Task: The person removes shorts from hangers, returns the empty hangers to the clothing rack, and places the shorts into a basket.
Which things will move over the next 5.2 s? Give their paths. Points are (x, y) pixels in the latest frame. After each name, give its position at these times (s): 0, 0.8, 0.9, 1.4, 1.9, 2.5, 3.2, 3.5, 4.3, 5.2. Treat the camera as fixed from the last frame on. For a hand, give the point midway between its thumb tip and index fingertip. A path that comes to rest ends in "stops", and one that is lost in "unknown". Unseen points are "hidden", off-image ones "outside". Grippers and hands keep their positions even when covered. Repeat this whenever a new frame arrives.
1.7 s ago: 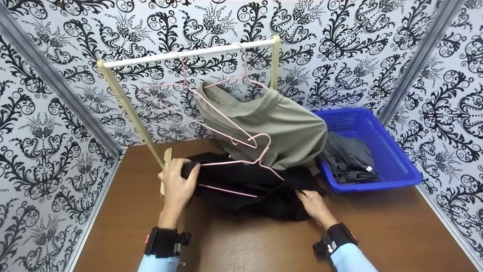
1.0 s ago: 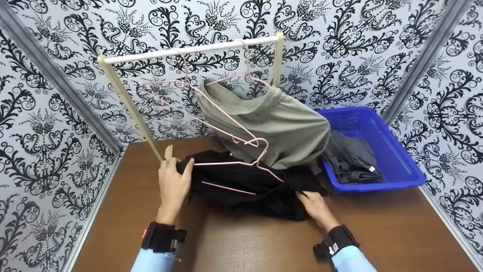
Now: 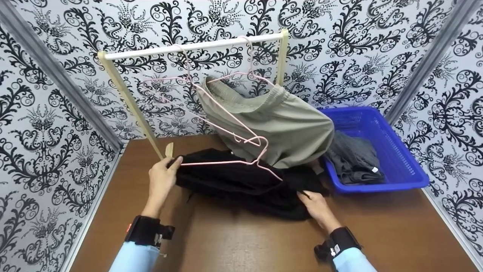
pink wire hanger: (246, 170) (246, 170) (246, 170) (245, 166) (247, 165) (247, 167) (250, 158) (250, 161) stops
left hand: (182, 161) (176, 158) (176, 159) (174, 160) (172, 160) (179, 166) (179, 163) (190, 170) (184, 172) (192, 172)
right hand: (299, 198) (299, 197) (299, 197) (301, 195) (302, 194) (308, 188) (304, 190) (311, 193) stops

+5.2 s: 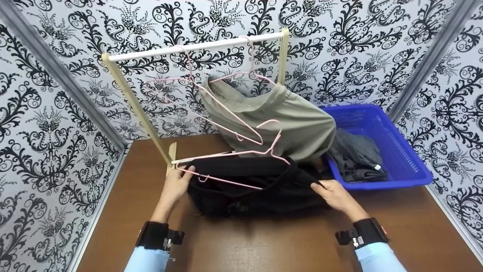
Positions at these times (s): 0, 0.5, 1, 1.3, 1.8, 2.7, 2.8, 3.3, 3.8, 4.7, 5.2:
pink wire hanger: (255, 162) (257, 158) (256, 155) (255, 151) (253, 152) (245, 157) (244, 157) (239, 159) (237, 159) (236, 153) (236, 153)
left hand: (195, 171) (196, 168) (198, 169) (202, 168) (201, 165) (223, 152) (226, 152) (233, 153) (230, 153) stops
right hand: (314, 192) (313, 190) (309, 188) (307, 186) (307, 187) (302, 184) (301, 184) (299, 181) (299, 173) (301, 160) (303, 160)

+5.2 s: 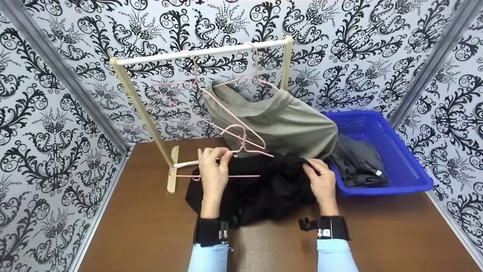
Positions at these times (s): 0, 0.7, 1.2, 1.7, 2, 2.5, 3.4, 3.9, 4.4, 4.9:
pink wire hanger: (239, 157) (237, 158) (232, 158) (228, 159) (227, 158) (226, 158) (228, 155) (235, 156) stops
left hand: (232, 155) (229, 154) (223, 154) (218, 155) (217, 154) (216, 154) (216, 152) (224, 152) (229, 152) (227, 151)
right hand: (305, 165) (311, 162) (316, 163) (321, 167) (323, 170) (327, 174) (323, 176) (318, 167) (308, 172) (309, 177)

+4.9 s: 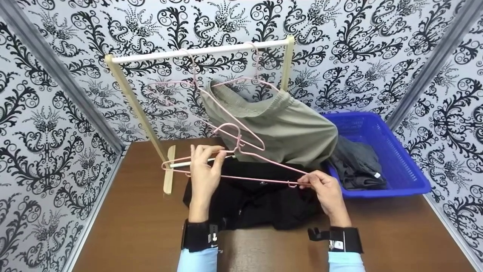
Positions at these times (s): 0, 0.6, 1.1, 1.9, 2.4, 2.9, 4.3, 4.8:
pink wire hanger: (235, 159) (233, 150) (232, 142) (227, 126) (220, 121) (212, 111) (197, 98) (195, 98)
left hand: (226, 152) (216, 147) (208, 147) (205, 151) (204, 153) (205, 155) (207, 157) unknown
right hand: (308, 179) (306, 176) (306, 172) (300, 164) (295, 158) (288, 150) (264, 132) (259, 132)

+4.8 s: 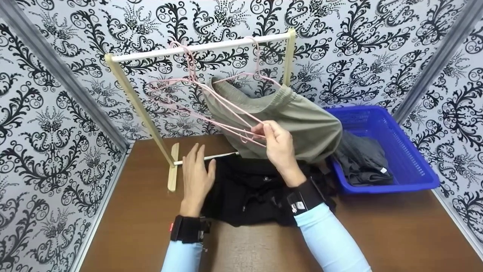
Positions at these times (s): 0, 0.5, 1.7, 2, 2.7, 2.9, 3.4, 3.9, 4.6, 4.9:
right hand: (261, 128) (260, 131) (278, 152) (276, 162) (268, 176) (267, 179) (264, 184) (260, 188) (261, 191) (261, 192)

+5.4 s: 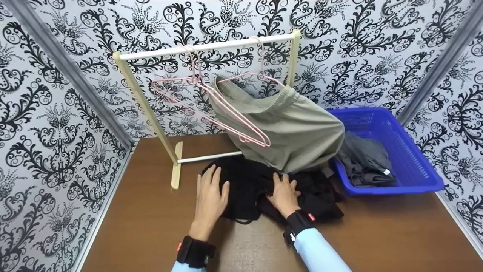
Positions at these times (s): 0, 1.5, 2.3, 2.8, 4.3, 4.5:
black shorts: (262, 190) (286, 182) (288, 186) (284, 190) (291, 183) (292, 182)
left hand: (225, 176) (225, 176) (224, 177) (224, 177) (237, 179) (241, 180)
right hand: (273, 186) (309, 171) (306, 175) (280, 188) (309, 180) (312, 177)

